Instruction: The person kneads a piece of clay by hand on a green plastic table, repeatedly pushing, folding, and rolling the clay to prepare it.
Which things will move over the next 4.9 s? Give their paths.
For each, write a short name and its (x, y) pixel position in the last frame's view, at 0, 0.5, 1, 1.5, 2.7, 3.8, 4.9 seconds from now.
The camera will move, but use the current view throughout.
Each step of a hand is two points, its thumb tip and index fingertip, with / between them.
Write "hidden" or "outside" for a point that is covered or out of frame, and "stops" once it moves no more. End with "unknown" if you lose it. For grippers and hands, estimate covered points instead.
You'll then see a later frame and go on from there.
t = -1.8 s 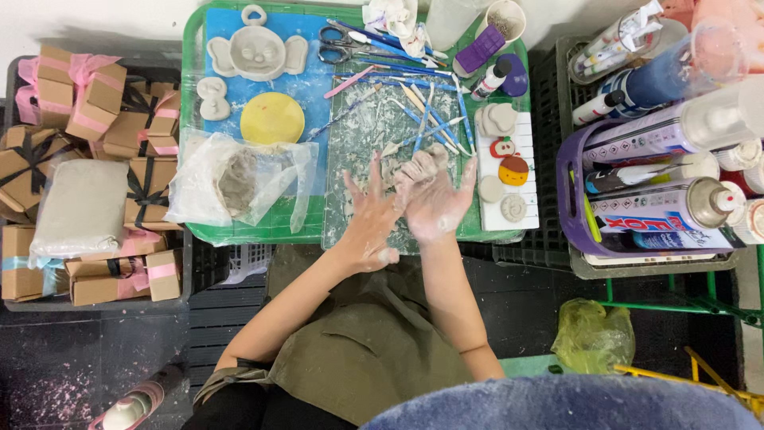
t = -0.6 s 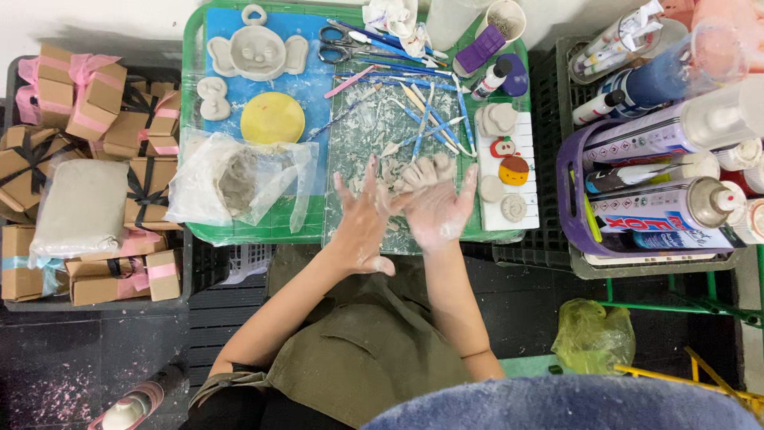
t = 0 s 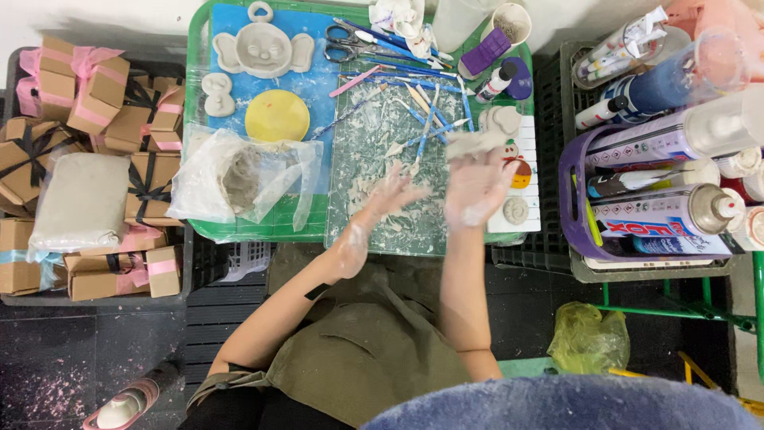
lump of grey clay: (474, 143) (373, 195) (370, 180) (361, 182) (377, 154) hidden (426, 208)
left hand: (354, 224)/(399, 178) (369, 189)/(388, 179) (369, 180)/(377, 164) (369, 175)/(368, 170) (363, 173)/(382, 147) (336, 140)/(367, 153) (369, 209)/(372, 187)
right hand: (522, 165)/(497, 133) (428, 201)/(418, 179) (432, 172)/(415, 167) (417, 194)/(391, 181) (439, 177)/(419, 163) (398, 190)/(379, 171) (465, 179)/(440, 217)

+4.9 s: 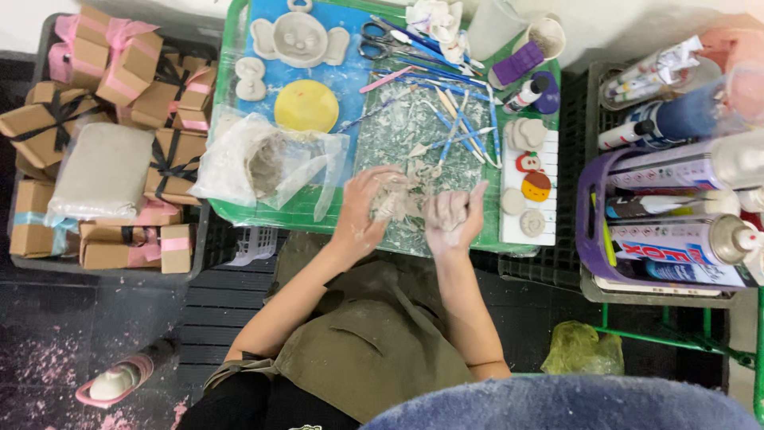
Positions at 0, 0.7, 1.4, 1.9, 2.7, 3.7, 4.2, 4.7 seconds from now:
lump of grey clay: (448, 209) (380, 196) (431, 206) (416, 206) (440, 217) (424, 195) (428, 193) (430, 202)
left hand: (395, 203)/(401, 182) (360, 166)/(379, 205) (388, 204)/(389, 185) (402, 204)/(386, 150) (444, 215)/(413, 152) (430, 194)/(449, 191) (421, 180)/(401, 153) (434, 197)/(434, 170)
right hand: (490, 185)/(461, 219) (413, 198)/(402, 182) (466, 194)/(438, 208) (433, 200)/(424, 182) (502, 195)/(456, 234) (435, 177)/(415, 171) (466, 185)/(432, 163) (463, 173)/(441, 199)

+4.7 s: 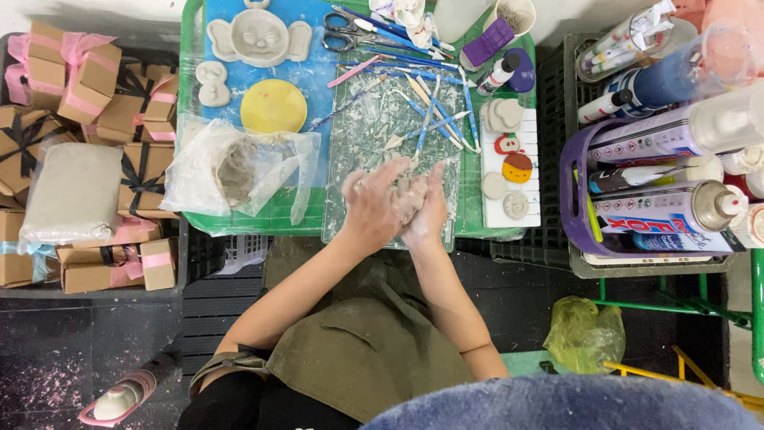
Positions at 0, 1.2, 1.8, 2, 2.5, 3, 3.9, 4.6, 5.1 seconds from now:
lump of grey clay: (409, 197) (439, 201) (406, 199) (418, 198) (451, 193) (420, 196) (424, 194) (402, 194) (370, 175)
left hand: (412, 192)/(410, 164) (389, 178)/(360, 139) (407, 202)/(425, 204) (417, 215)/(448, 226) (390, 176)/(359, 139) (411, 196)/(380, 151) (391, 201)/(392, 176) (391, 207)/(395, 179) (363, 179)/(369, 165)
right hand: (441, 165)/(421, 193) (470, 184)/(452, 191) (424, 176)/(405, 172) (422, 178)/(403, 179) (482, 164)/(458, 180) (454, 159)/(423, 184) (480, 173)/(425, 167) (397, 196)/(393, 167) (389, 199)/(407, 182)

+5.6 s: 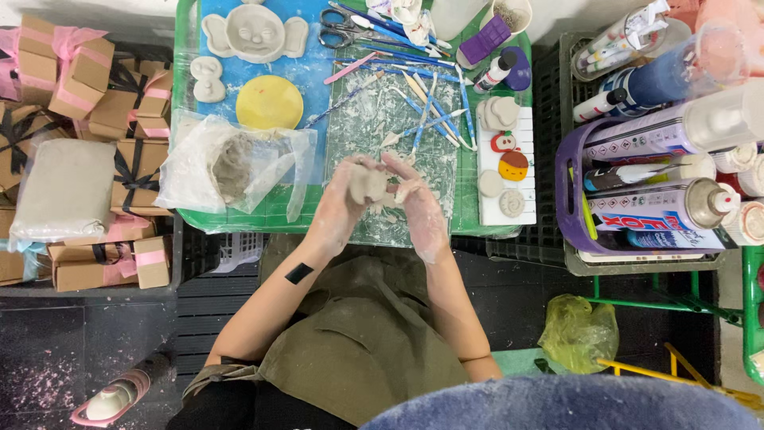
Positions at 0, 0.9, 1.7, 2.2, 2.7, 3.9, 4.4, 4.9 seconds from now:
lump of grey clay: (368, 184) (357, 178) (355, 194) (355, 198) (354, 197) (393, 202) (368, 198) (336, 196)
left hand: (347, 163)/(371, 166) (373, 180)/(378, 169) (373, 201)/(361, 176) (379, 203)/(376, 184) (378, 203)/(375, 186) (388, 209)/(379, 179) (342, 178)/(358, 158) (310, 174)/(335, 206)
right hand: (433, 208)/(399, 202) (404, 205)/(372, 195) (431, 193)/(421, 201) (420, 201)/(422, 211) (420, 186)/(399, 163) (420, 181)/(404, 181) (369, 208)/(367, 195) (427, 184)/(398, 201)

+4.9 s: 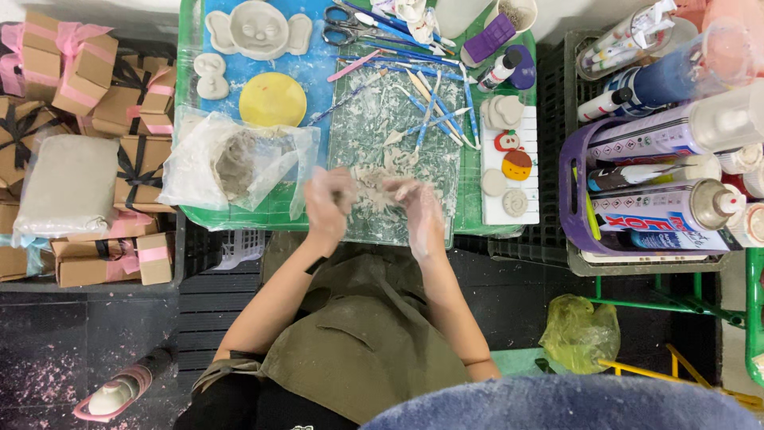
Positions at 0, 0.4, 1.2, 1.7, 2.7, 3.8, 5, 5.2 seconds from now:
lump of grey clay: (340, 195) (418, 213) (371, 183) (376, 186) (405, 210) (349, 165) (417, 207) (418, 210)
left hand: (315, 172)/(339, 205) (413, 240)/(421, 202) (355, 170)/(376, 163) (387, 207)/(361, 153) (406, 220)/(407, 198) (361, 189)/(342, 142) (411, 238)/(393, 167) (410, 234)/(405, 188)
right hand: (432, 185)/(402, 201) (444, 188)/(419, 185) (390, 230)/(383, 206) (483, 188)/(431, 169) (399, 211)/(398, 189) (496, 192)/(437, 176) (419, 199)/(438, 171) (417, 205)/(443, 173)

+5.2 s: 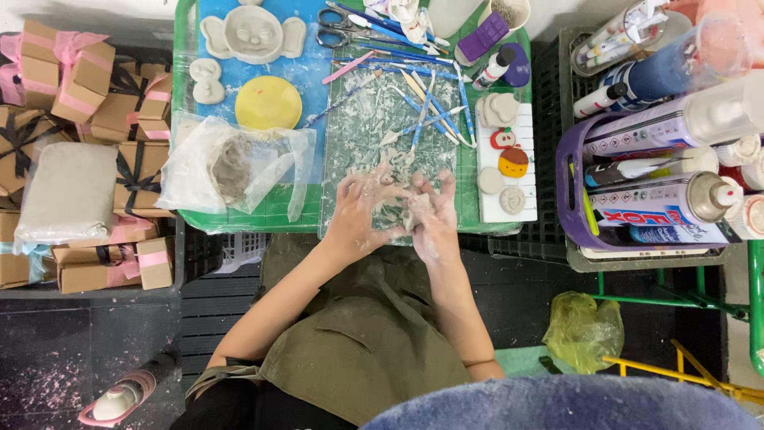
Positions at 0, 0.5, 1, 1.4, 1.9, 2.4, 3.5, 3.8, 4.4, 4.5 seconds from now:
lump of grey clay: (414, 208) (387, 199) (393, 205) (396, 206) (414, 216) (385, 191) (406, 224) (398, 221) (386, 186) (394, 193)
left hand: (407, 232)/(400, 187) (395, 230)/(383, 178) (401, 233)/(383, 176) (405, 234)/(385, 184) (405, 238)/(395, 174) (389, 217)/(396, 173) (401, 240)/(406, 214) (407, 240)/(410, 223) (375, 195)/(372, 179) (381, 201)/(381, 182)
right hand: (413, 203)/(439, 170) (480, 185)/(449, 170) (505, 190)/(458, 172) (496, 190)/(445, 174) (399, 210)/(399, 164) (506, 214)/(429, 154) (402, 193)/(467, 157) (382, 193)/(427, 166) (396, 194)/(398, 166) (392, 208)/(401, 167)

